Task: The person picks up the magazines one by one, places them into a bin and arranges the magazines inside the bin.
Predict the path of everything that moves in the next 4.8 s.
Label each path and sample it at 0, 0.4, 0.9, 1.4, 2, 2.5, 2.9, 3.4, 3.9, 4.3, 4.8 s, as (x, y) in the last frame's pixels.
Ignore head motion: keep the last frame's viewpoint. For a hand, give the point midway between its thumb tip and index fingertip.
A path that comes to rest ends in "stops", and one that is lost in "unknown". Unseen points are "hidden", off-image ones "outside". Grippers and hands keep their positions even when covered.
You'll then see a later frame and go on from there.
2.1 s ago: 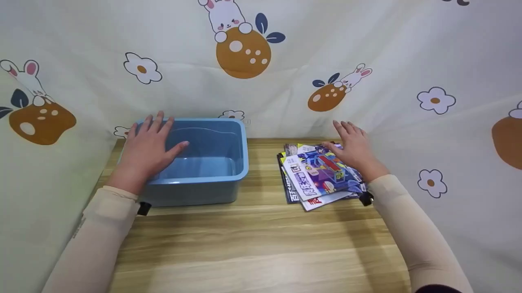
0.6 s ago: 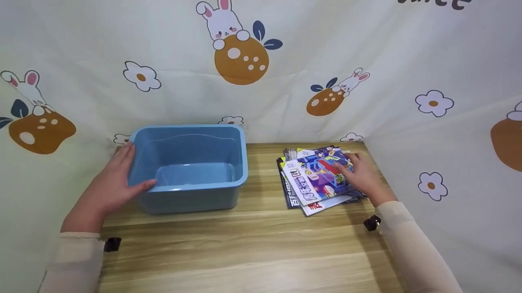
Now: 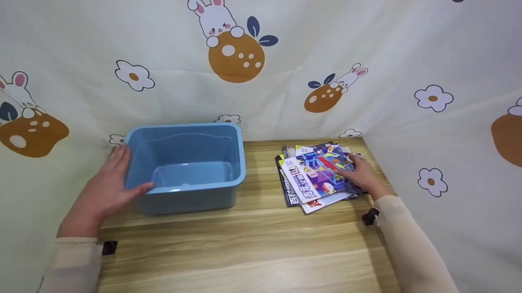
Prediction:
purple illustrated magazine: (321, 173) (320, 173) (321, 173) (321, 173) (321, 168) (308, 154) (293, 143) (271, 141) (250, 144) (234, 145) (218, 148)
right hand: (340, 164) (334, 168) (335, 167) (335, 165) (339, 159) (331, 148) (321, 138) (302, 135) (282, 134) (266, 134) (247, 134)

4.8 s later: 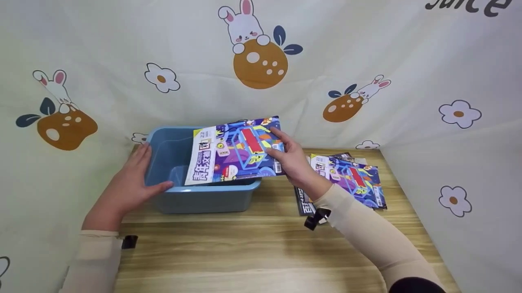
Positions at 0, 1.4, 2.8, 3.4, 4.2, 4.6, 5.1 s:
purple illustrated magazine: (236, 151) (205, 156) (204, 169) (214, 174) stops
right hand: (265, 140) (227, 142) (215, 149) (245, 149) (353, 177) (372, 182) (366, 181)

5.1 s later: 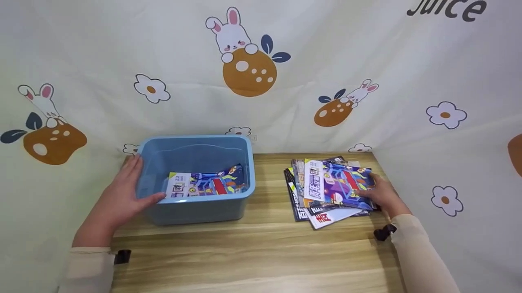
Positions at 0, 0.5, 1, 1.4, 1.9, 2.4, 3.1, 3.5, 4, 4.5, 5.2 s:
purple illustrated magazine: (338, 184) (340, 184) (344, 180) (334, 175) (317, 164) (299, 155) (269, 154) (251, 157) (233, 162) (215, 163) (201, 166)
right hand: (360, 184) (358, 182) (365, 176) (358, 172) (342, 160) (325, 150) (297, 146) (278, 146) (258, 148) (239, 149) (225, 150)

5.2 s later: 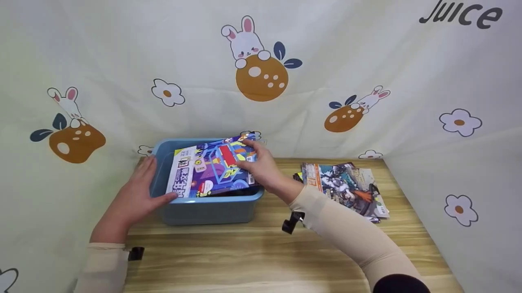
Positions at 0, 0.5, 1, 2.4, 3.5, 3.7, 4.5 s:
purple illustrated magazine: (212, 168) (211, 169) (209, 170) (215, 185) stops
right hand: (236, 153) (227, 153) (223, 154) (270, 158) (360, 190) (365, 191) (363, 193)

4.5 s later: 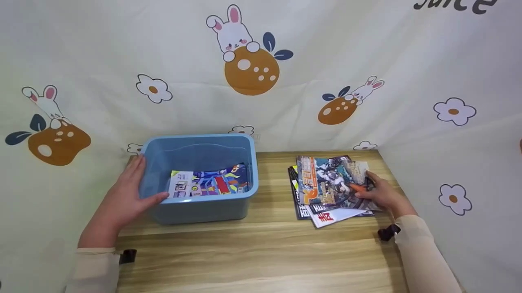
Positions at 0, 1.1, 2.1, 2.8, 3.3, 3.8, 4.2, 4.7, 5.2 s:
orange and teal comic magazine: (336, 181) (338, 176) (322, 164) (308, 157) (292, 156) (272, 156) (254, 158) (241, 158) (224, 159)
right hand: (358, 185) (361, 176) (347, 165) (335, 156) (321, 154) (301, 151) (284, 152) (268, 151) (251, 150)

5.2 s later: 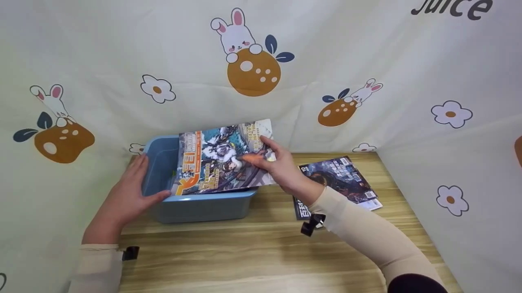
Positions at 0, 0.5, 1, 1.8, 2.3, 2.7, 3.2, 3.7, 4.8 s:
orange and teal comic magazine: (226, 158) (211, 159) (205, 161) (203, 163) (202, 163) (208, 166) (211, 172) stops
right hand: (252, 150) (239, 150) (231, 151) (224, 152) (221, 153) (221, 151) (263, 152) (327, 171) (352, 177)

